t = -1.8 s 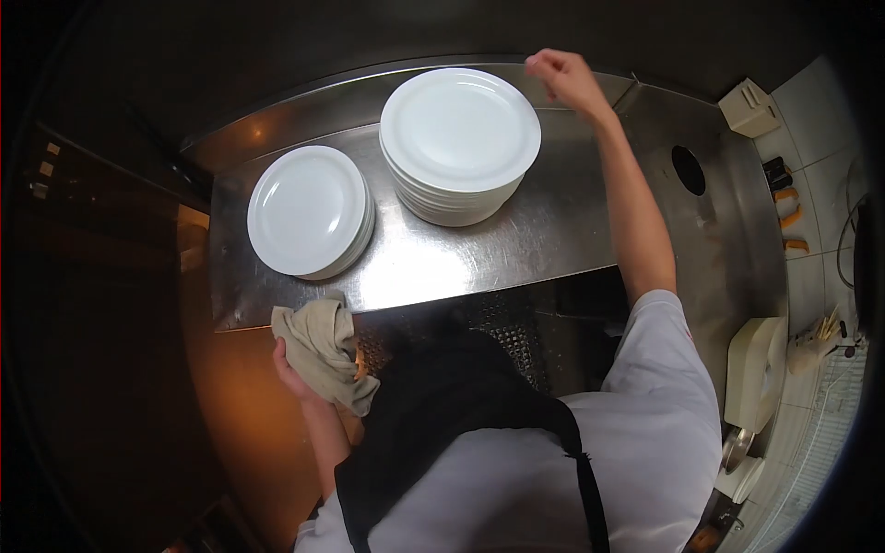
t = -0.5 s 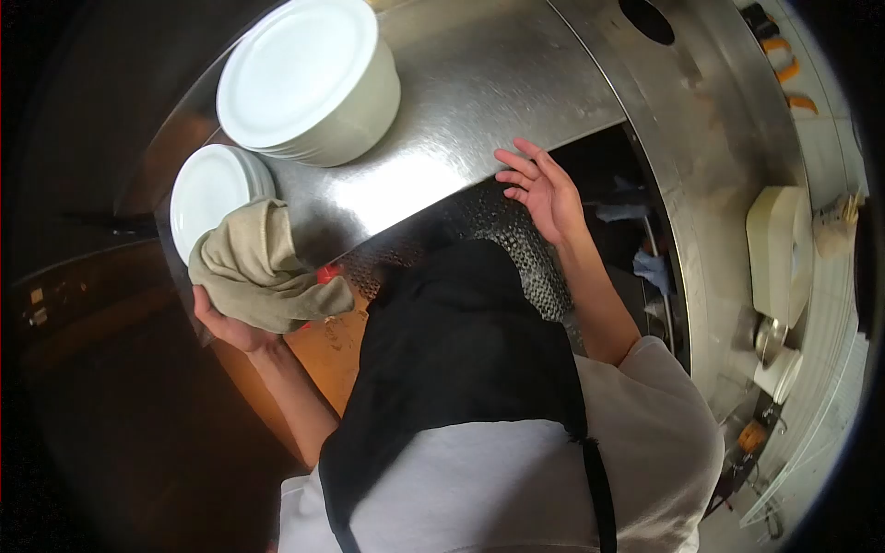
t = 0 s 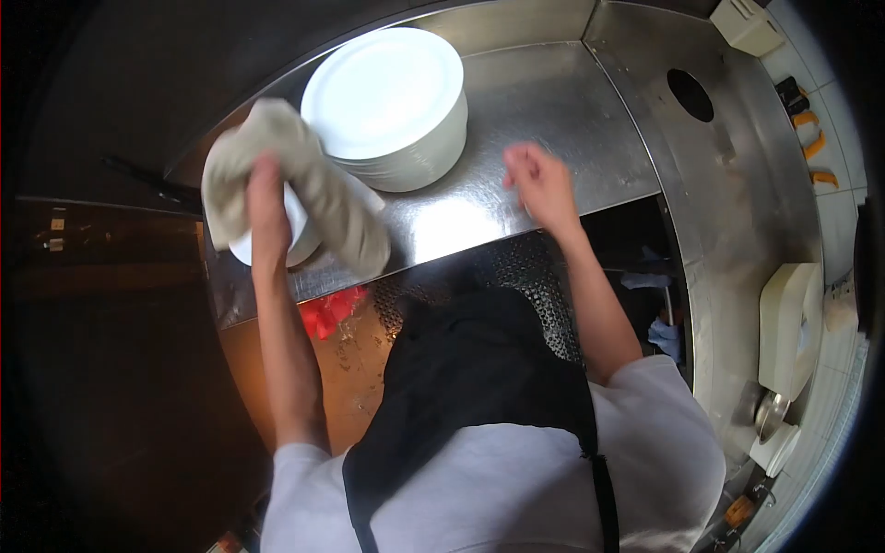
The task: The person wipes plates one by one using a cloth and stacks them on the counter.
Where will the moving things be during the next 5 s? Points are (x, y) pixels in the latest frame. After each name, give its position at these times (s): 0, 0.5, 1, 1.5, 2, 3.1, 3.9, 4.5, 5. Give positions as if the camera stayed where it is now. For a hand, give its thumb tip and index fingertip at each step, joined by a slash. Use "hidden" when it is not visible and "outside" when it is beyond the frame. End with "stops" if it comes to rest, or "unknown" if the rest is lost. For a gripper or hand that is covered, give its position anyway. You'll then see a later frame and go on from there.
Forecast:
beige cloth: (293, 169) (412, 104) (299, 208) (335, 11) (300, 181) (168, 289) (198, 351) (199, 339) (266, 330)
white plate: (383, 91) (383, 91) (406, 77) (313, 126) (309, 104) (219, 190) (297, 211) (259, 205) (259, 205)
left hand: (274, 160)/(291, 149) (434, 96)/(421, 67) (230, 188)/(251, 156) (310, 70)/(307, 19) (241, 145)/(263, 131) (156, 257)/(162, 249) (168, 368)/(183, 327) (194, 369)/(198, 326) (259, 344)/(271, 309)
right hand: (505, 160)/(508, 158) (447, 72)/(470, 63) (465, 48)/(479, 51) (337, 63)/(355, 53) (332, 61)/(341, 53) (240, 190)/(254, 164) (312, 203)/(323, 192) (207, 309)/(208, 284) (240, 324)/(234, 303)

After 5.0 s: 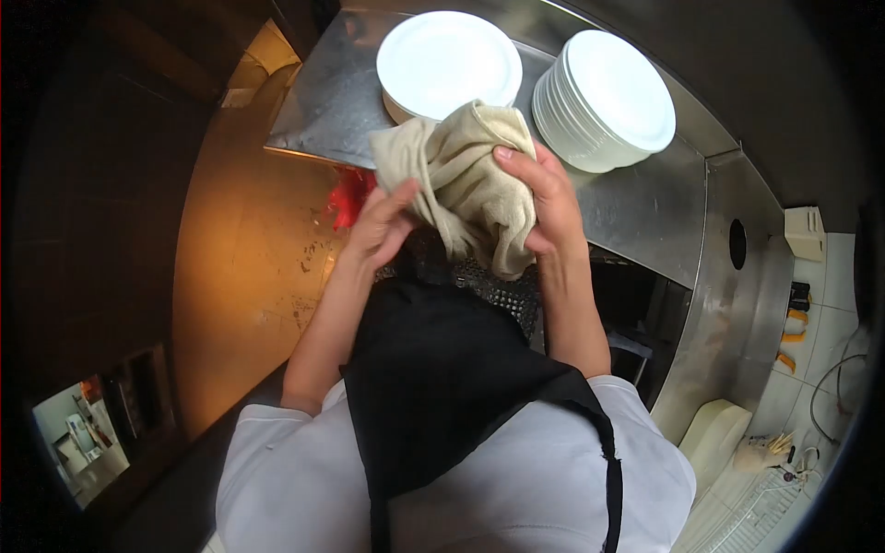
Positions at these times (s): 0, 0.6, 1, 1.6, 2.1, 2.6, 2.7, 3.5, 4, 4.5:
beige cloth: (463, 180) (527, 266) (482, 263) (357, 212) (373, 201) (436, 250) (468, 245) (623, 171) (529, 171) (472, 75)
white plate: (619, 90) (619, 90) (619, 90) (621, 91) (620, 92) (641, 100) (645, 100) (595, 145) (571, 75) (545, 98)
left hand: (420, 187)/(431, 162) (442, 261)/(457, 226) (463, 267)/(476, 249) (360, 204)/(381, 182) (364, 198)/(386, 172) (431, 237)/(438, 193) (469, 214)/(466, 158) (642, 146)/(662, 102) (520, 135)/(520, 119) (466, 104)/(466, 81)
right hand: (499, 154)/(476, 125) (609, 241)/(606, 209) (429, 347)/(399, 341) (660, 116)/(669, 131) (661, 122)/(672, 134) (690, 123)/(684, 119) (699, 125)/(692, 119) (679, 186)/(665, 183) (658, 163)/(643, 141) (646, 134)/(623, 116)

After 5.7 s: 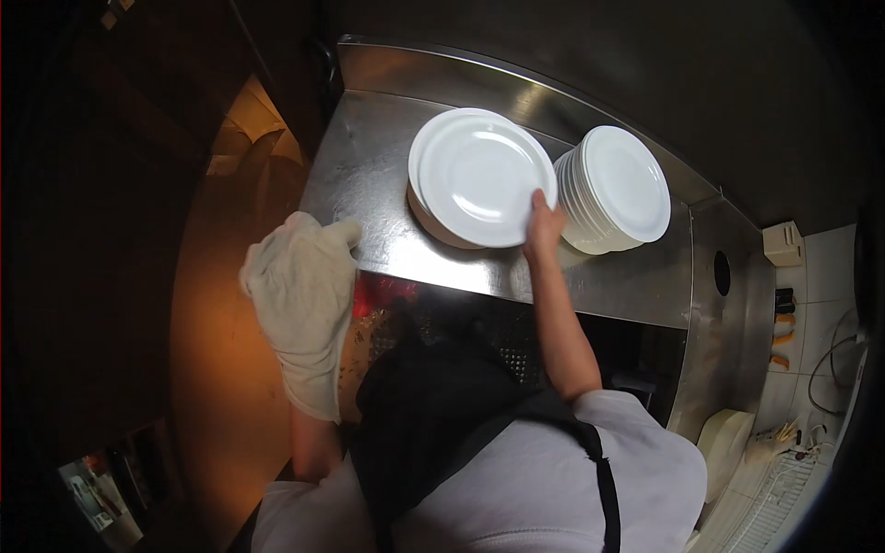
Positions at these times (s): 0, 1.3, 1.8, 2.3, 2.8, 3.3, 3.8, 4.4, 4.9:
beige cloth: (304, 297) (628, 209) (601, 246) (551, 238) (542, 256) (534, 322) (434, 361) (464, 338) (498, 298)
white plate: (487, 180) hidden hidden hidden (603, 242) (603, 242) (603, 242) hidden hidden
white plate: (626, 182) (657, 181) (597, 224) (585, 165) (590, 163) (536, 215) (496, 184) (503, 174) (503, 174)
white plate: hidden hidden (625, 184) (625, 184) (625, 184) (625, 184) (625, 184) (614, 181) (666, 194)
left hand: (313, 284)/(309, 248) (651, 255)/(646, 193) (626, 191)/(616, 160) (532, 225)/(534, 209) (532, 228)/(517, 206) (506, 299)/(508, 279) (473, 326)/(456, 312) (495, 314)/(472, 288) (515, 282)/(484, 243)
right hand: (536, 194)/(538, 191) (699, 210)/(685, 201) (646, 241)/(632, 235) (662, 226)/(643, 210) (637, 228)/(615, 212) (581, 226)/(572, 218) (542, 193)/(549, 182) (654, 199)/(656, 203) (702, 208)/(694, 202)

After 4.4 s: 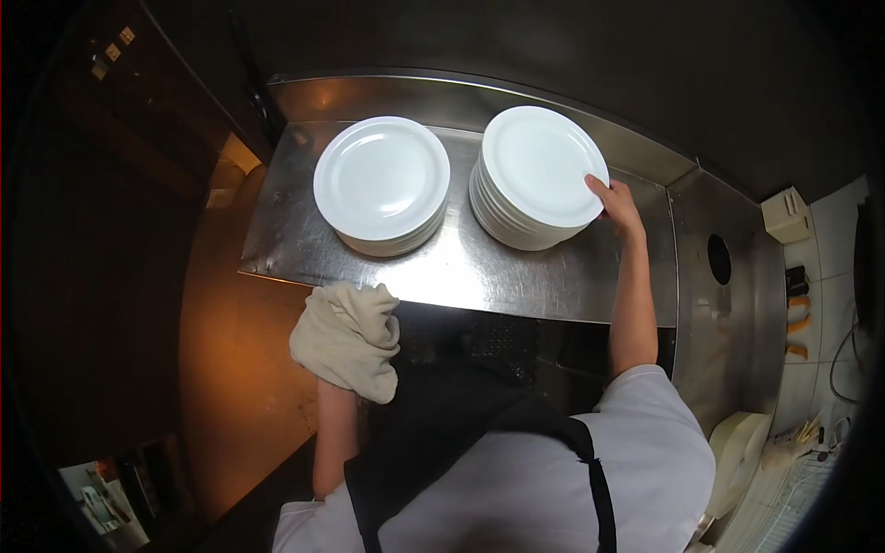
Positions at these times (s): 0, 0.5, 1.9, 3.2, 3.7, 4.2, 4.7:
beige cloth: (348, 339) (357, 296) (352, 200) (309, 342) (305, 327) (348, 282) (476, 208)
white plate: (545, 166) (602, 168) (399, 153) (378, 172) stops
white plate: hidden (540, 170) (540, 170) (540, 170) (545, 168) (608, 160) (511, 187)
left hand: (377, 315)/(358, 291) (368, 280)/(341, 245) (350, 218)/(335, 202) (293, 323)/(284, 304) (296, 310)/(287, 290) (334, 271)/(320, 241) (477, 222)/(472, 164)
right hand: (591, 177)/(601, 183) (649, 176)/(642, 172) (477, 171)/(472, 162) (430, 174)/(448, 164) (588, 172)/(591, 172) (655, 168)/(644, 166) (574, 204)/(558, 210)

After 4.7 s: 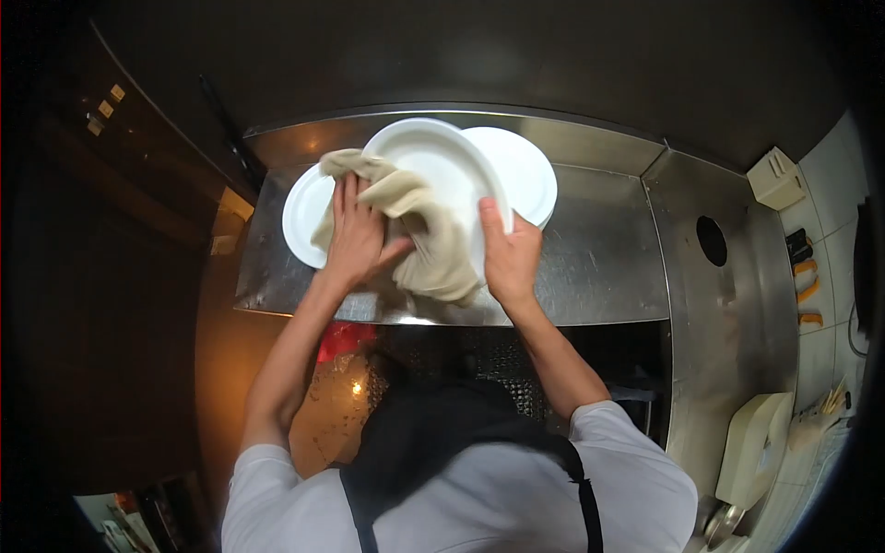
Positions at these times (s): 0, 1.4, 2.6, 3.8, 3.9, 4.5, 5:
beige cloth: (408, 225) (357, 327) (339, 332) (310, 282) (304, 221) (355, 283) (271, 271)
white plate: (436, 200) (380, 246) (342, 204) (342, 204) (342, 204) (342, 204) hidden
white plate: (509, 177) (509, 177) (497, 182) (519, 171) (469, 190) (392, 263) (358, 200)
left hand: (412, 239)/(399, 187) (337, 300)/(346, 294) (318, 325)/(343, 311) (301, 292)/(291, 246) (367, 243)/(333, 181) (352, 213)/(344, 183) (295, 264)/(297, 249)
right hand: (484, 205)/(477, 214) (430, 240)/(428, 236) (533, 174)/(557, 166) (578, 174)/(568, 176) (540, 183)/(528, 189) (444, 238)/(442, 237) (439, 197)/(429, 182)

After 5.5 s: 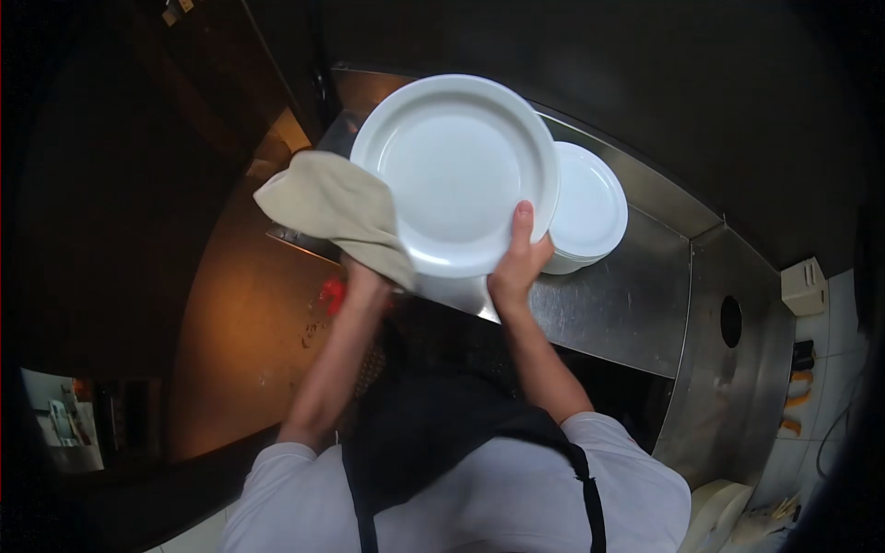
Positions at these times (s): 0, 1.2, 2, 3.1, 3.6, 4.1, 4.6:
beige cloth: (339, 210) (329, 320) (390, 328) (501, 223) (472, 235) (419, 244) (452, 312)
white plate: (454, 176) (390, 157) (424, 179) stops
white plate: (581, 199) (581, 199) (568, 199) (515, 217) (510, 148) (472, 151) (490, 181)
left hand: (368, 223)/(375, 212) (337, 312)/(345, 304) (434, 314)/(429, 304) (508, 211)/(517, 159) (462, 216)/(470, 205) (407, 217)/(401, 193) (436, 285)/(444, 273)
right hand: (516, 206)/(506, 200) (464, 185)/(484, 175) (616, 221)/(627, 229) (584, 235)/(576, 232) (589, 202)/(579, 190) (533, 193)/(516, 186) (542, 190)/(539, 185)

